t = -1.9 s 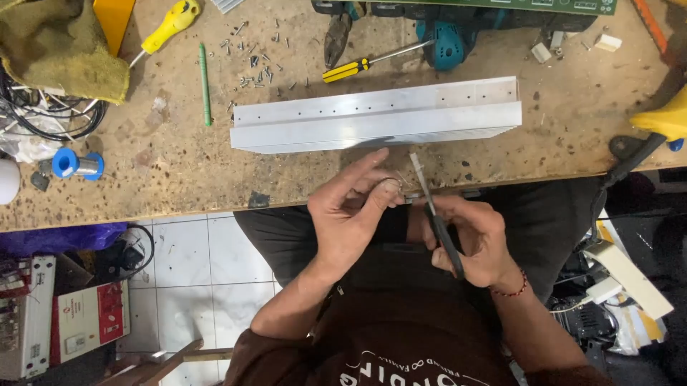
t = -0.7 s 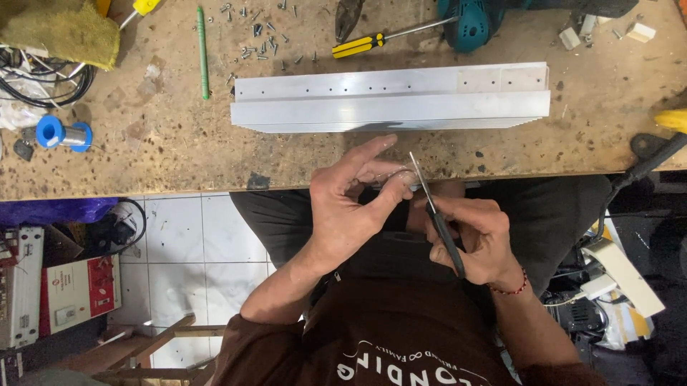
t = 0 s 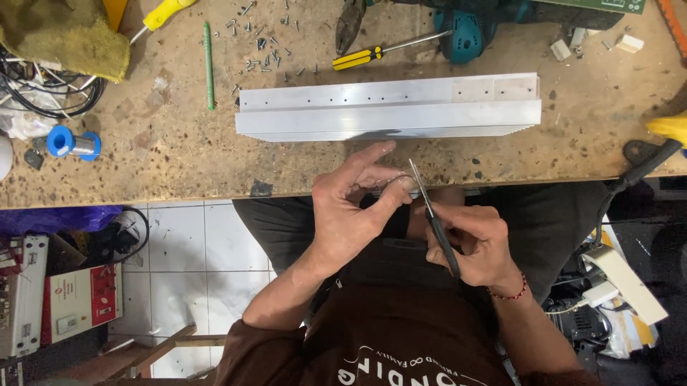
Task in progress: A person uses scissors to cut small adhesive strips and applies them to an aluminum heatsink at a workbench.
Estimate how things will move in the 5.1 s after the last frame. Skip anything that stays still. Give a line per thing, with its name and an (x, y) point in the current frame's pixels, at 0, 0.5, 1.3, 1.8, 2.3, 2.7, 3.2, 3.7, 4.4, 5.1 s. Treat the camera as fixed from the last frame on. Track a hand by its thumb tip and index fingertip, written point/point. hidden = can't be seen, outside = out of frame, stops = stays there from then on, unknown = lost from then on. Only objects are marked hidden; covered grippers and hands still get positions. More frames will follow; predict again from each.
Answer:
black and orange scissors: (432, 217) (431, 214) (485, 197) (476, 175) (445, 160) (430, 212) (434, 215) (431, 215) (436, 218) (437, 218)
small clear mica strip: (409, 186) (410, 184) (406, 181) (412, 188) (428, 205) (406, 162) (409, 165) stops
left hand: (403, 182)/(392, 144) (403, 182)/(392, 141) (397, 179)/(385, 147) (411, 193)/(398, 162) (421, 206)/(421, 169) (394, 166)/(378, 136) (403, 173)/(385, 141) (406, 176)/(388, 141) (413, 179)/(392, 139) (411, 179)/(388, 140)
right hand: (417, 255)/(422, 206) (419, 246)/(427, 205) (435, 220)/(450, 189) (428, 193)/(455, 160) (428, 186)/(435, 152) (413, 248)/(404, 207) (423, 248)/(411, 210) (416, 250)/(407, 218) (425, 257)/(413, 207) (426, 251)/(412, 211)

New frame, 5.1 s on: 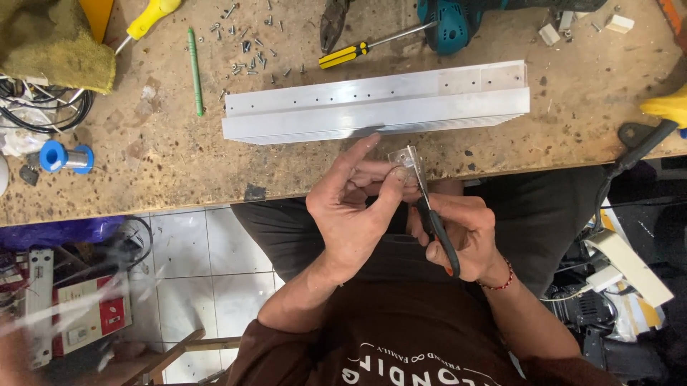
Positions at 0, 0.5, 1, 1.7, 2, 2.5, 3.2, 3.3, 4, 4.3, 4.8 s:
black and orange scissors: (430, 211) (430, 213) (431, 212) (428, 210) (427, 210) (426, 211) (430, 214) (430, 212) (430, 216) (429, 215) (460, 207)
small clear mica strip: (403, 162) (402, 162) (402, 162) (403, 163) (402, 164) (400, 169) (407, 174) (407, 173) (412, 180) (413, 181) (399, 192)
left hand: (401, 174)/(375, 135) (400, 176)/(374, 134) (397, 175)/(371, 133) (399, 175)/(373, 133) (399, 175)/(370, 133) (391, 173)/(367, 129) (403, 180)/(378, 134) (406, 179)/(379, 134) (410, 187)/(383, 140) (410, 186)/(385, 139) (396, 191)/(374, 145)
right hand: (420, 245)/(405, 205) (420, 252)/(407, 204) (417, 251)/(410, 204) (414, 248)/(411, 200) (409, 247)/(411, 199) (408, 247)/(415, 199) (418, 250)/(413, 208) (416, 250)/(417, 203) (411, 254)/(420, 202) (409, 253)/(420, 204) (429, 231)/(429, 218)

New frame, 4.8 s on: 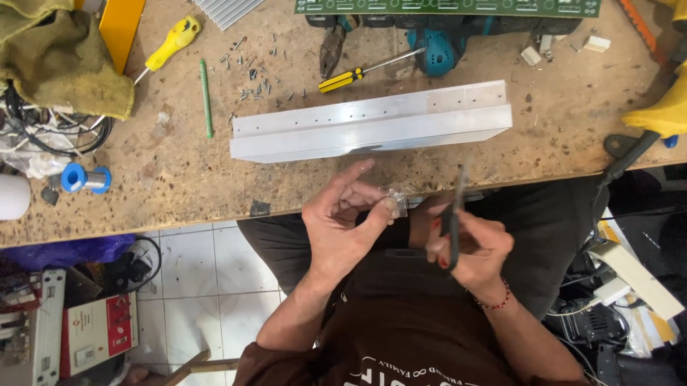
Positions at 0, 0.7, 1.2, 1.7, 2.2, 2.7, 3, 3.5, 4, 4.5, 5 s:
black and orange scissors: (453, 217) (470, 204) (481, 191) (486, 224) (504, 204) (540, 188) (576, 169) (569, 157) (567, 156) (563, 151) (566, 149)
small clear mica strip: (394, 204) (418, 232) (400, 208) (400, 198) (355, 119) (354, 111) (360, 108) (369, 103) stops
left hand: (391, 203)/(369, 160) (410, 233)/(416, 195) (380, 203)/(380, 166) (390, 200)/(393, 185) (361, 131)/(364, 111) (361, 124)/(366, 97) (350, 85)/(360, 71) (351, 100)/(378, 85) stops
right hand: (424, 240)/(424, 228) (426, 217)/(447, 181) (422, 194)/(451, 168) (425, 196)/(468, 170) (463, 212)/(489, 191) (497, 190)/(531, 165) (537, 162)/(566, 144) (542, 146)/(581, 128) (540, 143)/(578, 124) (535, 139)/(573, 121) (534, 138)/(573, 118)

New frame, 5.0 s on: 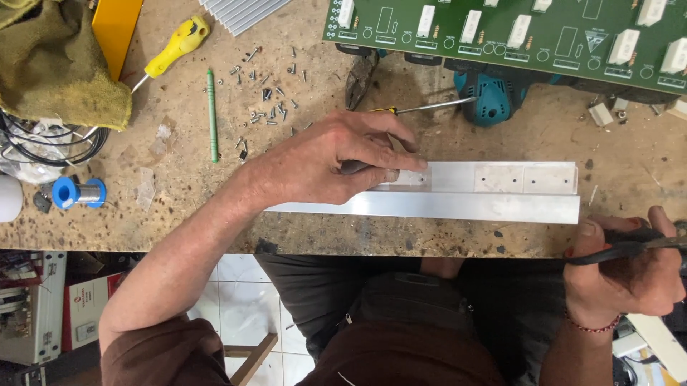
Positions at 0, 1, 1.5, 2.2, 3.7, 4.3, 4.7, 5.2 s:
black and orange scissors: (635, 244) (640, 242) hidden hidden (481, 305) (492, 276) (481, 280) (489, 288)
small clear mica strip: (159, 147) (159, 147) (159, 147) (161, 137) hidden (372, 279) (415, 291) (424, 280)
left hand: (395, 173)/(427, 168) (372, 150)/(411, 129) (42, 169)/(29, 150) (160, 155)/(142, 128) (380, 302)/(380, 268) (363, 279)/(358, 243) (405, 301)/(410, 281) (416, 299)/(411, 277)
right hand: (596, 222)/(650, 208) (597, 218)/(656, 207) (607, 198)/(605, 201) (573, 164)/(572, 164) (431, 305)/(469, 269) (437, 292)/(454, 273) (432, 304)/(450, 267) (435, 301)/(458, 275)

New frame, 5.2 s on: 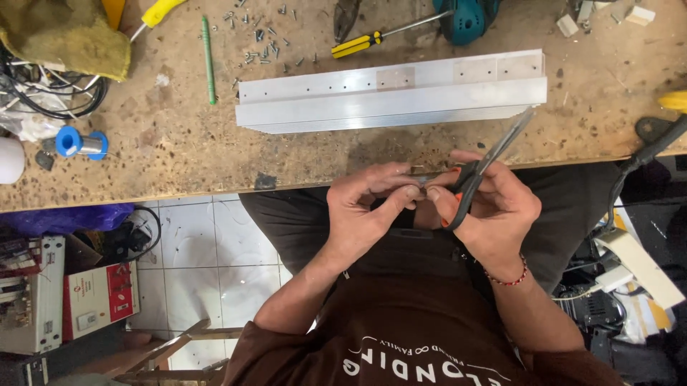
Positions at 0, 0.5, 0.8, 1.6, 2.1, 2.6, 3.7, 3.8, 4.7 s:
black and orange scissors: (481, 172) (434, 209) (427, 209) (422, 207) (422, 207) (421, 205) (472, 179) (467, 179) (424, 210)
small clear mica strip: (422, 184) (390, 165) (394, 167) (392, 165) (391, 163) (392, 162) (419, 179) (418, 181) (389, 161)
left hand: (416, 189)/(410, 169) (395, 169)/(387, 150) (398, 170)/(390, 150) (392, 168)/(384, 150) (392, 169)/(385, 150) (392, 169)/(385, 150) (410, 184)/(407, 165) (408, 185)/(407, 166) (389, 172)/(382, 150)
right hand: (433, 191)/(452, 166) (412, 238)/(412, 203) (413, 236)/(407, 201) (407, 235)/(403, 199) (407, 235)/(403, 208) (404, 232)/(404, 202) (423, 191)/(447, 162) (423, 189)/(445, 161) (412, 241)/(406, 205)

